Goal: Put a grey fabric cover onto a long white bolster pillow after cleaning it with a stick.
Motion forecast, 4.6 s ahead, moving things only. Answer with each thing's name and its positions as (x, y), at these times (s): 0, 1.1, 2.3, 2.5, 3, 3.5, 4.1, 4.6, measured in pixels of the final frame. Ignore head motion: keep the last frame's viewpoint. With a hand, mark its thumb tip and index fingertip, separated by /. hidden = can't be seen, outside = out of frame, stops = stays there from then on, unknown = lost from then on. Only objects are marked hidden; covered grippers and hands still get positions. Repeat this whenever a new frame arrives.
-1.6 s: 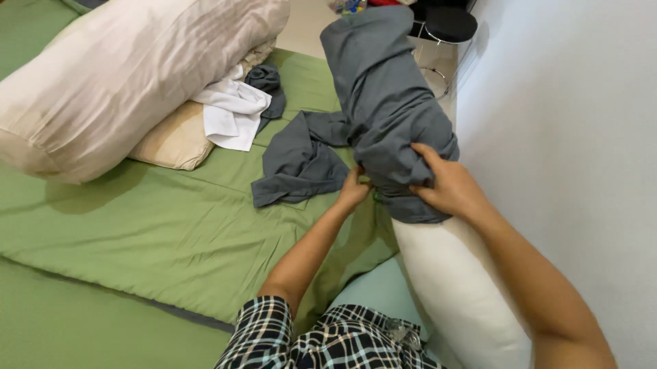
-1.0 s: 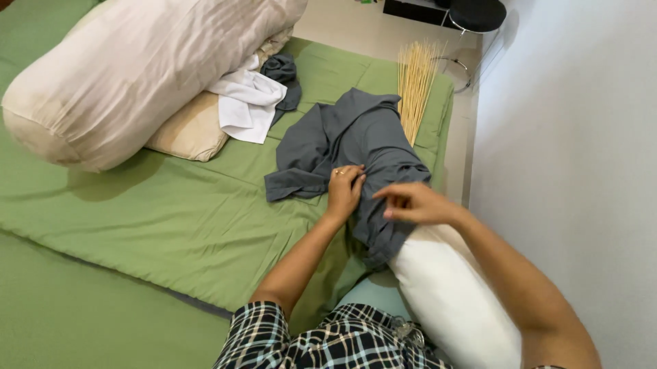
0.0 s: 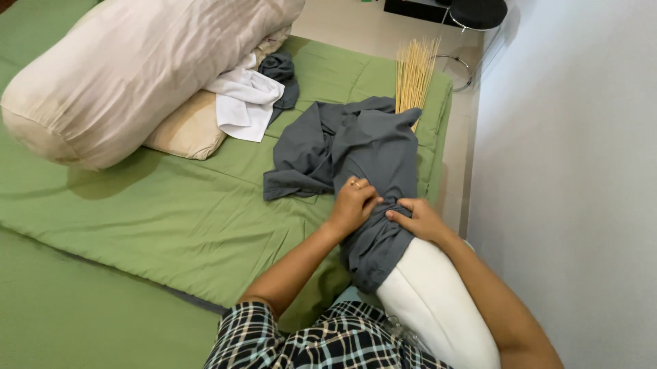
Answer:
long white bolster pillow: (431, 292) (421, 295) (429, 300) (427, 303) (442, 317) (441, 304) (437, 272) (429, 250)
grey fabric bolster cover: (378, 190) (356, 201) (369, 193) (372, 195) (387, 207) (369, 183) (389, 145) (363, 117)
left hand: (380, 198)/(372, 197) (350, 114)/(342, 124) (319, 106)/(327, 114) (345, 119)/(345, 117) (354, 136)/(359, 148) (328, 93)/(322, 108) (342, 59)/(325, 58) (381, 178)/(385, 157)
right hand: (388, 215)/(396, 217) (379, 209)/(390, 218) (391, 219)/(396, 212) (380, 237)/(385, 226) (425, 247)/(428, 225) (465, 222)/(462, 212) (458, 225)/(458, 235) (382, 214)/(396, 209)

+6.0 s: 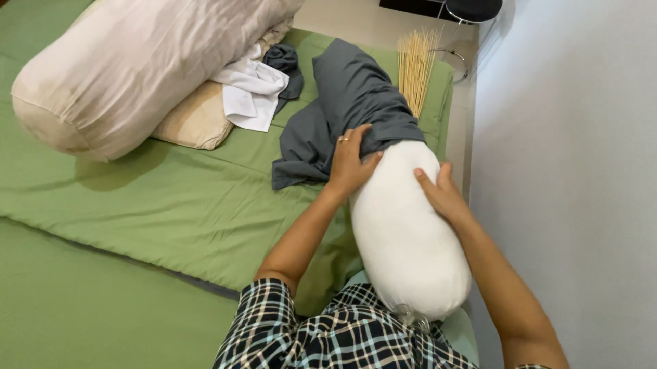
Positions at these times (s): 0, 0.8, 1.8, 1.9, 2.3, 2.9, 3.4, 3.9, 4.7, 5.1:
long white bolster pillow: (403, 220) (392, 262) (394, 259) (395, 262) (385, 250) (402, 250) (441, 235) (436, 267) (443, 263) (441, 265)
grey fabric bolster cover: (364, 97) (350, 128) (360, 129) (360, 137) (361, 137) (370, 130) (409, 104) (401, 124) (410, 129) (412, 131)
left hand: (379, 152)/(369, 128) (386, 201)/(380, 189) (358, 207)/(354, 192) (348, 211)/(343, 192) (345, 207)/(339, 195) (353, 210)/(345, 197) (395, 143)/(395, 136) (407, 205)/(408, 185) (396, 197)/(394, 183) (386, 204)/(388, 199)
right hand: (424, 165)/(439, 168) (397, 192)/(388, 179) (401, 196)/(392, 183) (406, 199)/(397, 185) (403, 197)/(400, 186) (419, 198)/(424, 192) (472, 179)/(476, 149) (442, 188)/(440, 174) (483, 190)/(488, 184) (472, 194)/(484, 193)

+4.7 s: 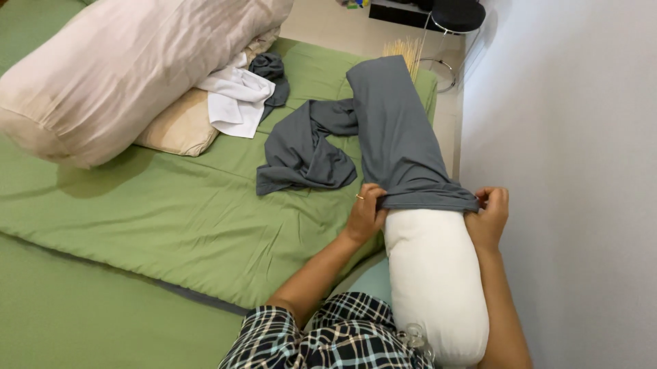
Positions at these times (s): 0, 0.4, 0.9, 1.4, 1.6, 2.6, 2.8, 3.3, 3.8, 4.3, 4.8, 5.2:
long white bolster pillow: (433, 272) (433, 273) (435, 264) (412, 236) (402, 246) (399, 282) (400, 281) (408, 283) (399, 275) (406, 278) (416, 283) (414, 280)
grey fabric bolster cover: (398, 138) (401, 140) (404, 137) (417, 120) (411, 125) (417, 152) (417, 148) (410, 151) (410, 142) (410, 144) (420, 150) (417, 144)
left hand: (386, 205)/(384, 192) (377, 213)/(379, 207) (382, 205)/(380, 197) (384, 172)/(387, 162) (378, 181)/(378, 177) (372, 218)/(378, 196) (371, 219)/(378, 205) (381, 243)/(381, 235) (352, 220)/(353, 205) (362, 232)/(357, 238) (390, 199)/(386, 189) (379, 215)/(383, 202)
right hand: (472, 198)/(476, 191) (462, 202)/(473, 201) (464, 218)/(467, 217) (434, 227)/(437, 219) (446, 218)/(449, 206) (419, 240)/(426, 236) (427, 238)/(431, 232) (450, 215)/(455, 205) (439, 227)/(449, 220) (451, 241)/(447, 223) (465, 180)/(463, 179) (435, 174)/(455, 149)

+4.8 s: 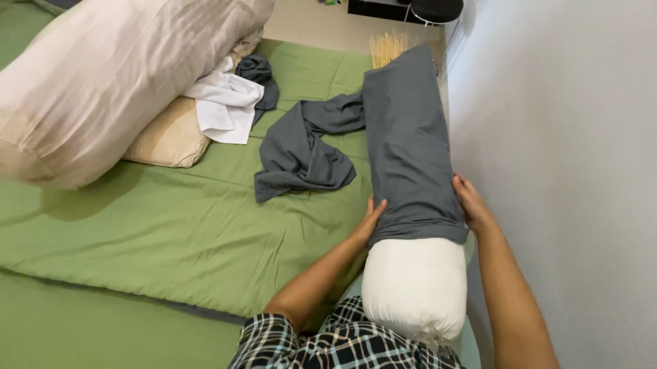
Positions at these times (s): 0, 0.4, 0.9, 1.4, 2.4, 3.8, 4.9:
long white bolster pillow: (414, 282) (412, 279) (365, 206) (358, 193) (327, 195) (341, 234) (365, 209)
grey fabric bolster cover: (409, 149) (405, 143) (359, 90) (344, 94) (300, 93) (313, 117) (323, 117)
left hand: (382, 200)/(378, 189) (373, 217)/(375, 203) (318, 173)/(309, 164) (322, 201)/(323, 194) (298, 159)/(297, 156) (287, 211)/(289, 202) (335, 224)/(326, 210)
right hand: (455, 176)/(452, 175) (425, 171)/(443, 146) (391, 145)/(401, 129) (366, 203)/(387, 174) (323, 250)/(313, 218) (356, 201)/(357, 198) (385, 206)/(389, 198)

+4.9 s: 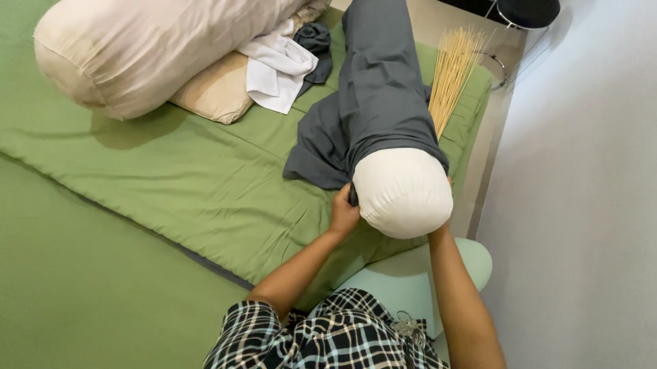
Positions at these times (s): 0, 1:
long white bolster pillow: (402, 190) (405, 220)
left hand: (369, 196)/(363, 180) (384, 221)/(384, 203)

